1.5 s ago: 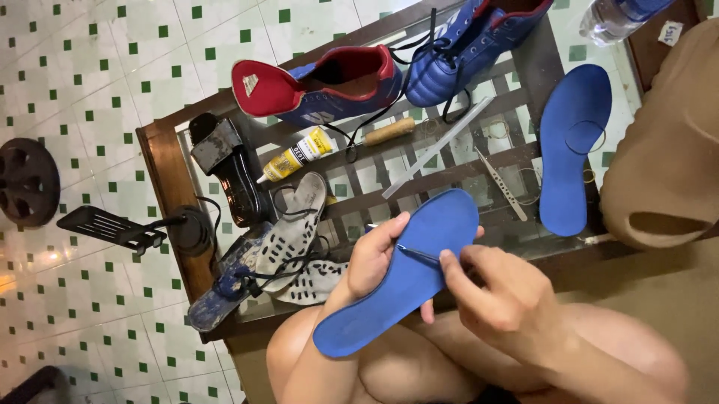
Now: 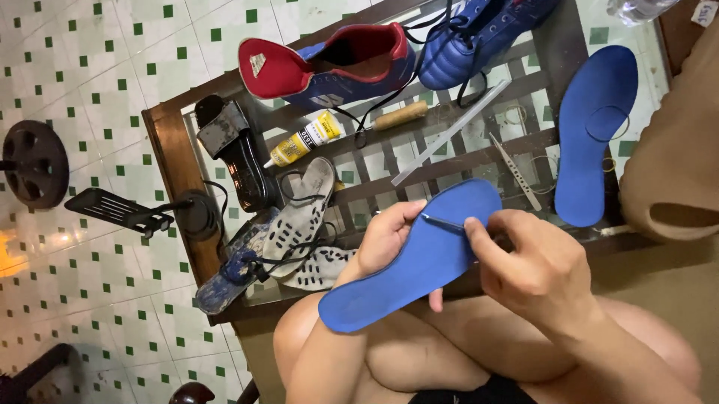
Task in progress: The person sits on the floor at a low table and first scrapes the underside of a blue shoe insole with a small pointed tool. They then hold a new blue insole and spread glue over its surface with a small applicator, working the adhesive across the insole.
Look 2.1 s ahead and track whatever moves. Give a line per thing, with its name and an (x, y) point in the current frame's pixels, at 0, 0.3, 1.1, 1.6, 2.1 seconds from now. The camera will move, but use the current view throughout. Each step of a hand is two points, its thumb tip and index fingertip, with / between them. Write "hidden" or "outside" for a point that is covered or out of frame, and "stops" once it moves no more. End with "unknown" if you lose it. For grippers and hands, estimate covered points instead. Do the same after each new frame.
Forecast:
small dark metal applicator tool: (452, 227) (451, 226) (458, 216) (440, 239) (476, 188)
left hand: (419, 206)/(451, 224) (419, 204)/(454, 225) (417, 206)/(452, 227) (417, 204)/(454, 216) (416, 200)/(461, 203)
right hand: (483, 233)/(470, 228) (488, 239)/(469, 226) (492, 235)/(473, 221) (480, 247)/(463, 231) (486, 230)/(491, 192)

